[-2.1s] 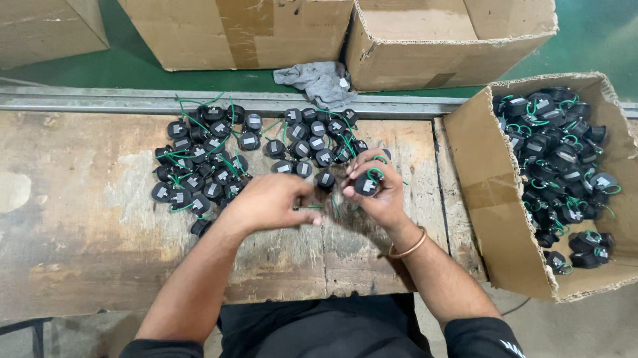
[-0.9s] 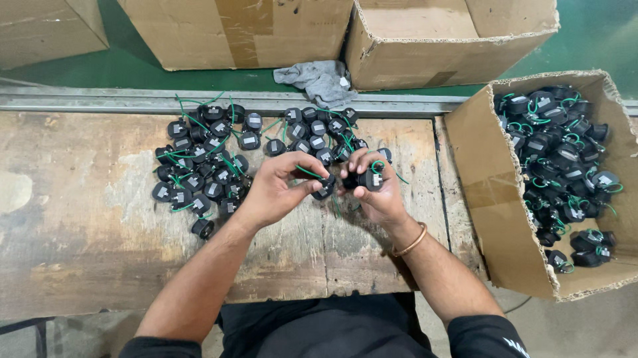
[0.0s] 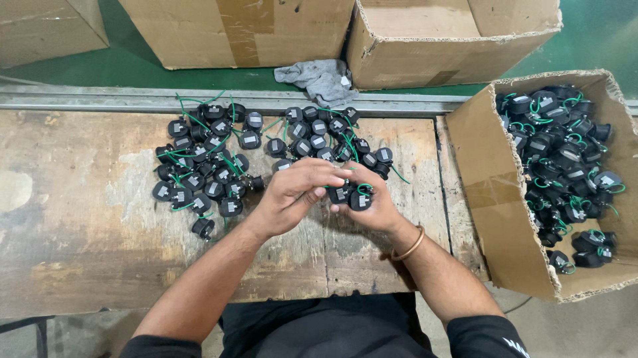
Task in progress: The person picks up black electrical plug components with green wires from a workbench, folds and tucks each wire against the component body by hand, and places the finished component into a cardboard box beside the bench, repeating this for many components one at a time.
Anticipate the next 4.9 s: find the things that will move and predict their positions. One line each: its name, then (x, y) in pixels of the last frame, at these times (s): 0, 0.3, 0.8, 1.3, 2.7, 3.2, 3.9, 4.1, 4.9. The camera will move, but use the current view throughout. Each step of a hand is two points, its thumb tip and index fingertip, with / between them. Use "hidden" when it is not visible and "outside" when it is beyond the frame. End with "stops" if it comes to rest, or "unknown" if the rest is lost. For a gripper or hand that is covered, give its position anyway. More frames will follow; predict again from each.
black plug component with green wire: (361, 200) (357, 199) (354, 204) (371, 190) (361, 202) (365, 198) (355, 192) (359, 187) (368, 189)
black plug component with green wire: (339, 193) (339, 190) (333, 197) (350, 181) (339, 199) (343, 193) (336, 182) (338, 178) (346, 176)
black plug component with green wire: (283, 166) hidden hidden hidden hidden hidden (329, 208) (330, 204) (335, 199)
left hand: (328, 191)/(338, 183) (334, 198)/(334, 188) (329, 189)/(322, 181) (305, 176)/(300, 164) (289, 156)/(289, 140) (293, 157)/(296, 152) (327, 190)/(330, 185) (327, 189)/(330, 181) (335, 193)/(322, 186)
right hand: (332, 210)/(336, 182) (329, 203)/(335, 182) (327, 208)/(330, 185) (339, 193)/(349, 172) (334, 212)/(332, 188) (334, 208)/(339, 184) (337, 200)/(326, 169) (341, 194)/(331, 165) (346, 195)/(344, 165)

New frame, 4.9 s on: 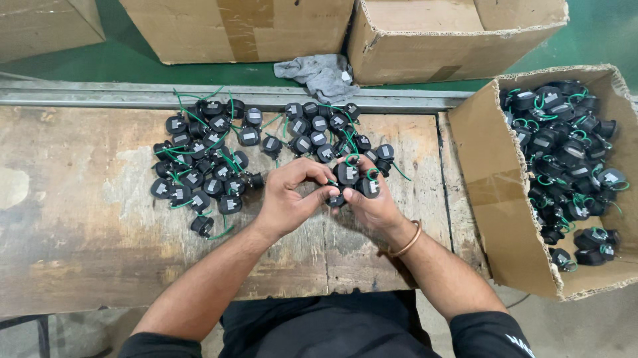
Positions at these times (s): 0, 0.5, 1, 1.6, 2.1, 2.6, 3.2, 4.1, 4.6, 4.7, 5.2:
black plug component with green wire: (369, 186) (374, 181) (380, 173) (381, 172) (386, 167) (389, 162) (393, 161) (570, 135) hidden hidden hidden
black plug component with green wire: (347, 173) (353, 167) (361, 157) (362, 156) (370, 148) (376, 143) (382, 139) (555, 120) hidden hidden hidden
black plug component with green wire: (335, 197) (342, 189) (350, 183) (352, 182) (358, 175) (362, 167) (365, 160) (530, 137) (572, 156) hidden hidden
left hand: (335, 191)/(323, 183) (340, 195)/(330, 179) (342, 196)/(342, 172) (342, 196)/(342, 173) (304, 157)/(295, 141) (265, 149)/(245, 114) (243, 139)/(245, 130) (270, 152)/(282, 147) (279, 158)/(294, 152) (280, 159)/(294, 153) (275, 151)/(287, 149)
right hand: (347, 192)/(344, 162) (354, 185)/(350, 153) (365, 174)/(364, 144) (367, 171)/(362, 144) (379, 163)/(370, 138) (383, 157)/(378, 133) (387, 158)/(383, 130) (569, 135)/(558, 118) (614, 158)/(595, 128) (612, 153)/(595, 125) (625, 171)/(624, 131)

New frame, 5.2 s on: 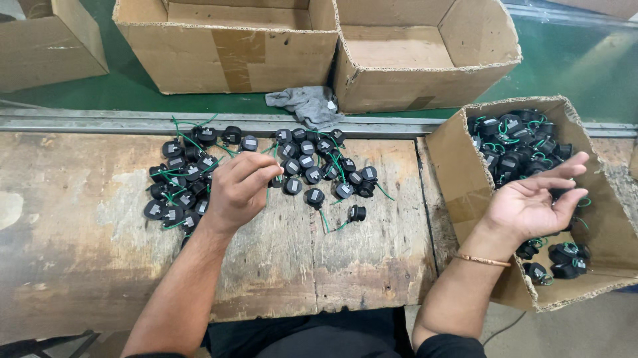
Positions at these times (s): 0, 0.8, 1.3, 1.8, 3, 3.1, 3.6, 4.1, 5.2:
black plug component with green wire: (293, 186) (310, 216) (327, 203) (346, 197) (327, 199) (327, 198) (324, 208) (319, 207) (338, 193)
left hand: (265, 173)/(277, 170) (302, 208)/(311, 202) (319, 211)/(316, 201) (306, 190)/(299, 182) (322, 209)/(313, 187) (319, 203)/(314, 180) (303, 187)/(311, 184) (316, 201)/(305, 194) (325, 202)/(317, 192)
right hand: (587, 188)/(583, 153) (299, 231)/(294, 197) (319, 210)/(320, 191) (325, 198)/(338, 187) (320, 213)/(316, 180) (323, 212)/(317, 189) (323, 225)/(315, 199) (317, 218)/(314, 194) (332, 205)/(328, 184)

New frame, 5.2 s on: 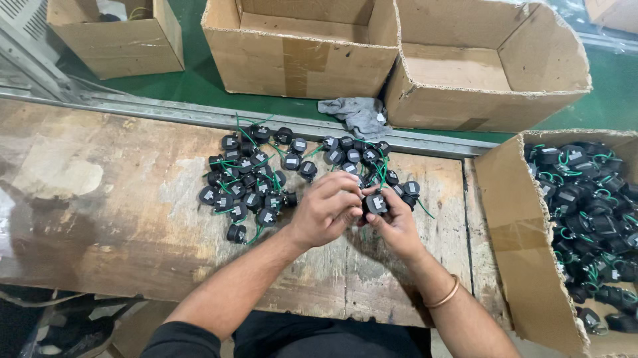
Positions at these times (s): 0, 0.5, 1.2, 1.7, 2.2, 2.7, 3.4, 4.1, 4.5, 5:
black plug component with green wire: (375, 204) (366, 212) (389, 212) (389, 218) (388, 217) (380, 228) (386, 222) (394, 213) (392, 210) (387, 215)
black plug component with green wire: hidden hidden hidden hidden hidden (362, 220) (366, 211) (375, 200) (380, 194) (373, 199)
black plug component with green wire: hidden hidden (333, 158) (333, 158) (333, 158) (333, 158) (333, 158) (338, 173) (364, 212) (359, 219)
left hand: (362, 211)/(356, 200) (354, 208)/(358, 203) (326, 168)/(315, 144) (317, 164)/(323, 149) (318, 164)/(322, 156) (350, 214)/(362, 207) (334, 179)/(328, 158) (336, 187)/(338, 173) (363, 226)/(348, 209) (360, 210)/(364, 201)
right hand: (366, 215)/(365, 194) (358, 229)/(364, 203) (369, 220)/(379, 206) (360, 220)/(369, 214) (363, 217)/(362, 193) (352, 233)/(358, 209) (358, 220)/(366, 203) (368, 211)/(364, 190) (371, 212)/(371, 183) (361, 215)/(368, 190)

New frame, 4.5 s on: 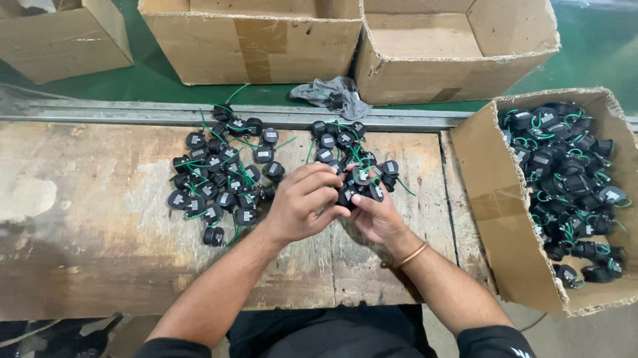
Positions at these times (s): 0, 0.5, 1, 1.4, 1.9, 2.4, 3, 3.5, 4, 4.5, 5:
black plug component with green wire: (374, 192) (370, 197) (372, 200) (373, 203) (377, 202) (378, 204) (379, 207) (391, 200) (583, 148) hidden hidden
black plug component with green wire: (361, 177) (354, 182) (358, 183) (363, 186) (369, 184) (369, 186) (369, 190) (383, 182) hidden hidden hidden
black plug component with green wire: (346, 197) (341, 205) (346, 197) (345, 200) (348, 197) (348, 199) (349, 202) (359, 195) (547, 154) hidden hidden
left hand: (346, 212)/(329, 197) (341, 196)/(345, 186) (339, 202)/(341, 190) (340, 198)/(337, 193) (339, 195)/(337, 185) (337, 197)/(336, 190) (340, 205)/(338, 191) (334, 188)/(330, 172) (332, 201)/(341, 184) (331, 195)/(326, 177) (336, 201)/(340, 183)
right hand: (353, 196)/(351, 166) (343, 200)/(349, 174) (341, 205)/(351, 172) (345, 210)/(354, 176) (350, 207)/(362, 174) (351, 211)/(361, 177) (351, 216)/(360, 182) (369, 206)/(375, 173) (604, 171)/(577, 125) (467, 159)/(484, 128) (339, 207)/(335, 165)

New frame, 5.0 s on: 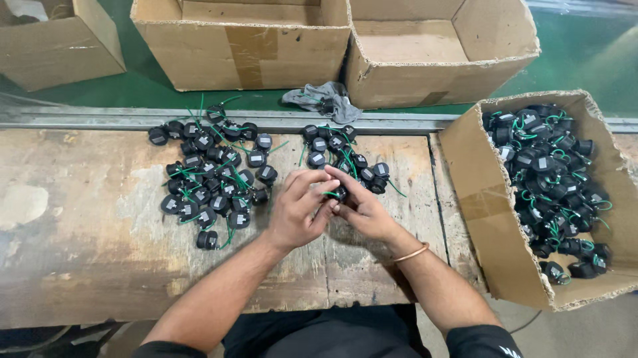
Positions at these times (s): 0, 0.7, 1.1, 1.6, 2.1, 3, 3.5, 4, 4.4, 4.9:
black plug component with green wire: (337, 193) (338, 199) (362, 177) hidden hidden (319, 209) (327, 198) (326, 206) (355, 184) (361, 182)
black plug component with green wire: (325, 105) (325, 105) (325, 105) (329, 107) (344, 104) hidden hidden hidden hidden hidden
left hand: (328, 203)/(332, 185) (331, 200)/(328, 191) (328, 190)/(324, 177) (334, 189)/(335, 181) (333, 186)/(336, 179) (322, 186)/(321, 176) (324, 191)/(320, 185) (332, 201)/(319, 189) (315, 185)/(308, 170) (296, 167)/(294, 168)
right hand: (332, 210)/(327, 168) (330, 213)/(337, 186) (343, 186)/(358, 160) (320, 114)/(316, 84) (328, 101)/(333, 76) (319, 225)/(306, 199) (317, 210)/(322, 188) (319, 216)/(320, 192) (340, 189)/(350, 161) (340, 184)/(345, 163)

